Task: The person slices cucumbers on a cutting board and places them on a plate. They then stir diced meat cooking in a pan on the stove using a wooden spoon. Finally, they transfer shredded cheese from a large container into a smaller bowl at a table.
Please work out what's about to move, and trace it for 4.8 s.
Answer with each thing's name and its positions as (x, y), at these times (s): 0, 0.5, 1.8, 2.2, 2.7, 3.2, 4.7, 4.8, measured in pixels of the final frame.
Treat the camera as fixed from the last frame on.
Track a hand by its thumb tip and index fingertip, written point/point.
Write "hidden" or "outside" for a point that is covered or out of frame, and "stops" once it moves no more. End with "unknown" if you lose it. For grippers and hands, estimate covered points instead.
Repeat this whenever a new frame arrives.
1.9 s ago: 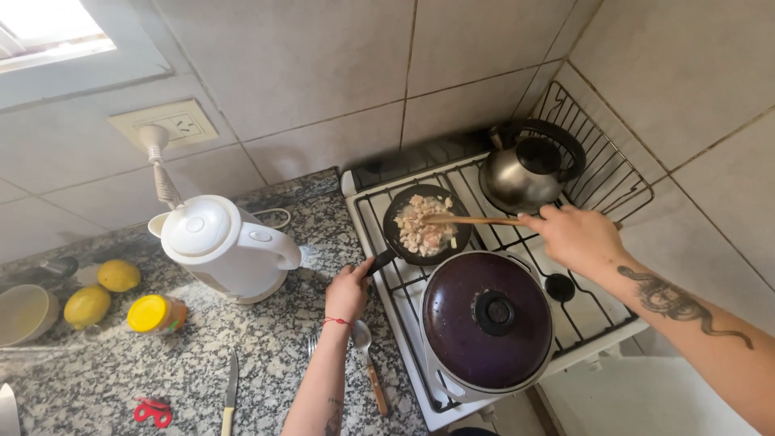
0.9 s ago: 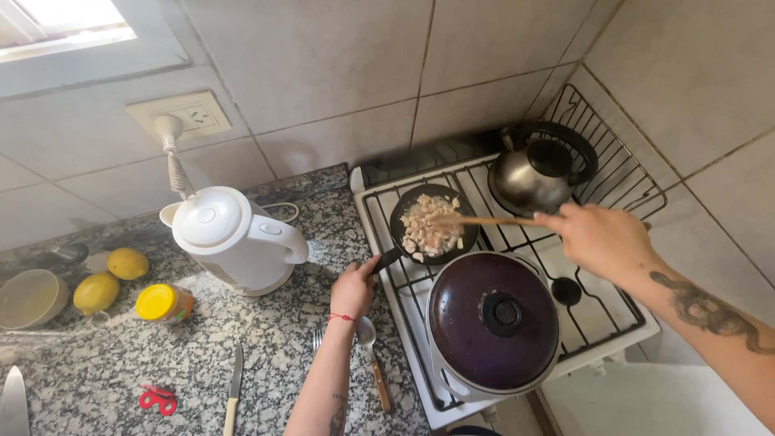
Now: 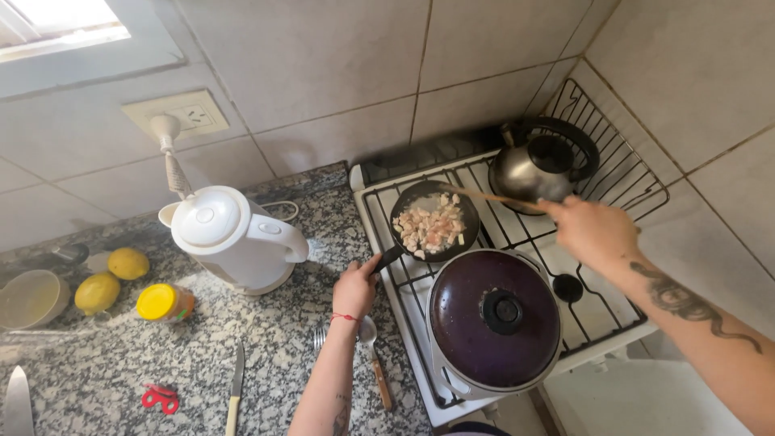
wooden spoon: (515, 202) (485, 221) (521, 197) (509, 223) (508, 204) (523, 206) (515, 228) (515, 214)
right hand: (562, 234)/(541, 217) (535, 229)/(512, 220) (577, 201)/(550, 198) (561, 220)/(540, 216) (551, 212)/(532, 205) (578, 218)/(555, 211) (562, 230)/(546, 227) (567, 227)/(545, 220)

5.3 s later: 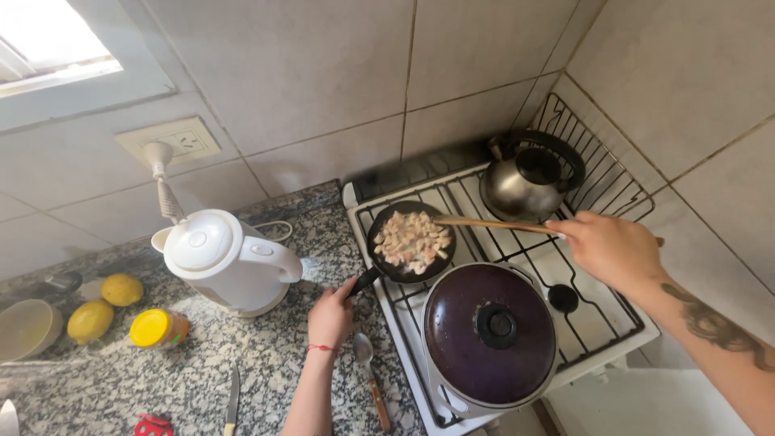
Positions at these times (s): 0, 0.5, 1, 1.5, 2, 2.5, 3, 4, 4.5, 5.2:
wooden spoon: (515, 225) (501, 220) (477, 210) (491, 222) (524, 227) (518, 228) (498, 220) (533, 234) (497, 231) (521, 217)
small black frying pan with diced meat: (412, 241) (427, 231) stops
left hand: (348, 295)/(358, 273) (369, 288)/(374, 269) (368, 288)/(373, 268) (369, 289)/(374, 268) (363, 286)/(373, 265) (366, 288)/(374, 266) (370, 289)/(374, 268) (367, 287)/(373, 266) (365, 287)/(371, 266) (358, 286)/(370, 263)
right hand: (568, 231)/(546, 225) (538, 226)/(526, 226) (520, 219)/(504, 217) (536, 227)/(514, 220) (578, 224)/(551, 224) (569, 225)/(548, 224) (537, 224)/(526, 222) (591, 243)/(561, 245) (549, 235)/(521, 229) (567, 223)/(546, 219)

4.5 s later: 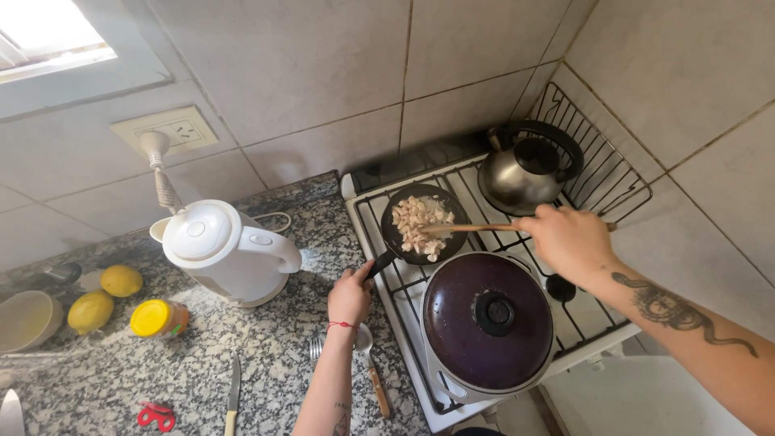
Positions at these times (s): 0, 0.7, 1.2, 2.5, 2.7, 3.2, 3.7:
wooden spoon: (494, 226) (518, 212) (510, 219) (288, 330) (281, 344) (278, 369) hidden
left hand: (363, 283)/(369, 262) (356, 282)/(368, 259) (363, 280)/(363, 256) (281, 364)/(279, 349) (296, 385)/(280, 361) outside outside
right hand: (546, 230)/(518, 225) (564, 218)/(543, 214) (554, 228)/(542, 225) outside outside (391, 403)/(377, 396) outside

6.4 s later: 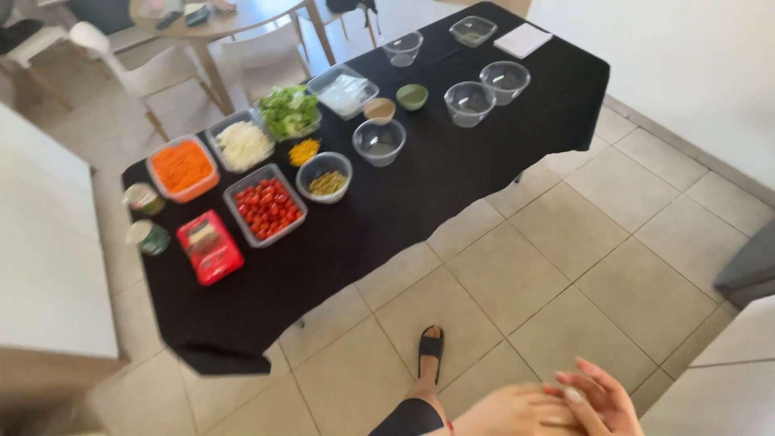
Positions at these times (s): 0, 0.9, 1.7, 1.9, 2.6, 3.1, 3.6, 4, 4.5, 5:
square clear plastic container: (472, 30) (472, 30) (472, 30) (476, 28) (409, 57) (345, 111) (353, 111) (384, 146) (383, 154) (377, 155)
round clear plastic bowl: (505, 81) (505, 81) (450, 65) stops
round clear plastic bowl: (379, 142) (379, 142) (379, 142) (379, 142) (379, 142) (379, 143) (468, 132) (481, 126) (473, 123) (473, 123)
left hand: outside/(571, 389) (461, 114)/(465, 103) (453, 79)/(443, 81) (454, 77)/(438, 85) (401, 60)/(376, 74) (333, 121)/(313, 114) (336, 121)/(321, 113) (369, 159)/(354, 151) (377, 170)/(370, 168) (374, 181)/(371, 182)
right hand: (572, 398)/(576, 366) (500, 83)/(498, 66) (469, 43)/(473, 46) (477, 36)/(478, 37) (443, 50)/(429, 51) (391, 118)/(395, 104) (486, 119)/(483, 114) (498, 103)/(505, 91) (405, 140)/(404, 138) (380, 118)/(378, 114)

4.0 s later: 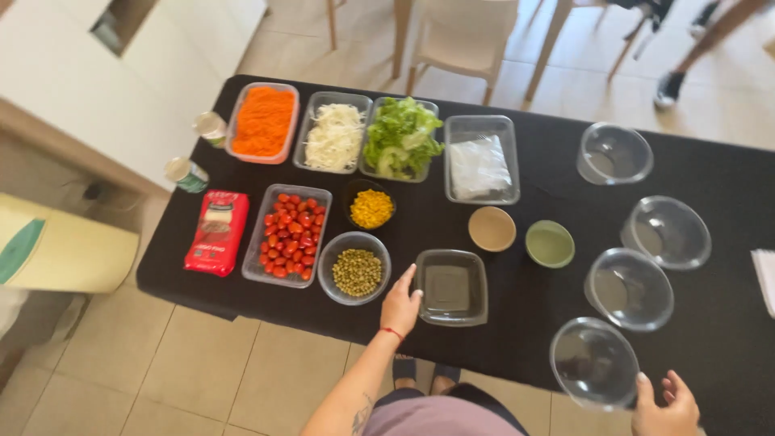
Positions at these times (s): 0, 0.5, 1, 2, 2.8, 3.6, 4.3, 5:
square clear plastic container: (451, 287) (448, 286) (438, 285) (435, 286) (428, 285) (433, 293) (341, 172) (234, 207)
left hand: (418, 293)/(413, 266) (397, 335)/(397, 321) (377, 352)/(379, 343) (291, 180)/(294, 165) (293, 158)/(292, 155) (330, 145)/(329, 130) (291, 148)/(296, 143) (198, 195)/(200, 183)
right hand: (643, 377)/(672, 372) (482, 299)/(488, 289) (480, 250)/(488, 234) (459, 289)/(470, 280) (453, 283)/(471, 279) (450, 308)/(466, 304) (362, 188)/(374, 178) (291, 146)/(325, 123)

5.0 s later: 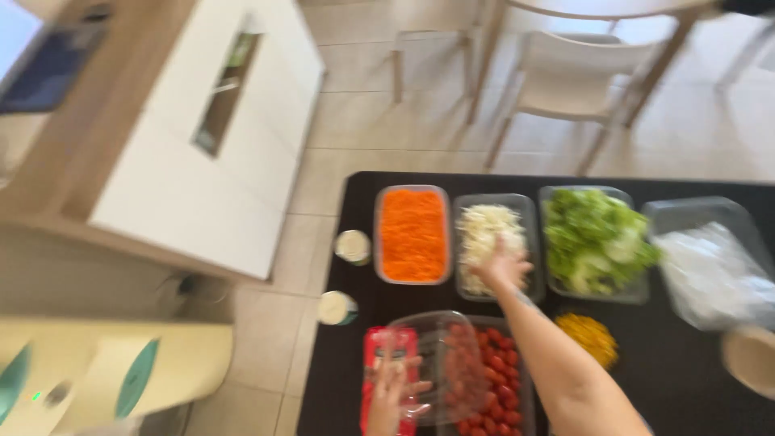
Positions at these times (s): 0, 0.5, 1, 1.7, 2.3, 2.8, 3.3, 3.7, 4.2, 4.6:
square clear plastic container: (434, 367) (410, 344) (436, 303) (458, 284) (472, 285) (466, 287) (457, 290) (420, 296) (419, 296) (431, 284)
handful of shredded cheese: (489, 252) (484, 249) (502, 241) (515, 229) (455, 272) (455, 278) (441, 278) (410, 297) (407, 297) (421, 282)
left hand: (403, 368)/(388, 341) (376, 337)/(369, 315) (401, 292)/(401, 274) (422, 280)/(428, 266) (440, 271)/(451, 262) (432, 270)/(449, 264) (426, 282)/(441, 273) (382, 295)/(402, 281) (379, 293)/(395, 284) (393, 279)/(408, 265)
right hand: (466, 267)/(500, 234) (477, 266)/(497, 247) (498, 260)/(513, 240) (500, 247)/(527, 217) (446, 305)/(458, 254) (454, 316)/(457, 273) (433, 294)/(454, 253) (473, 290)/(493, 247) (473, 254)/(468, 221) (490, 239)/(485, 231)

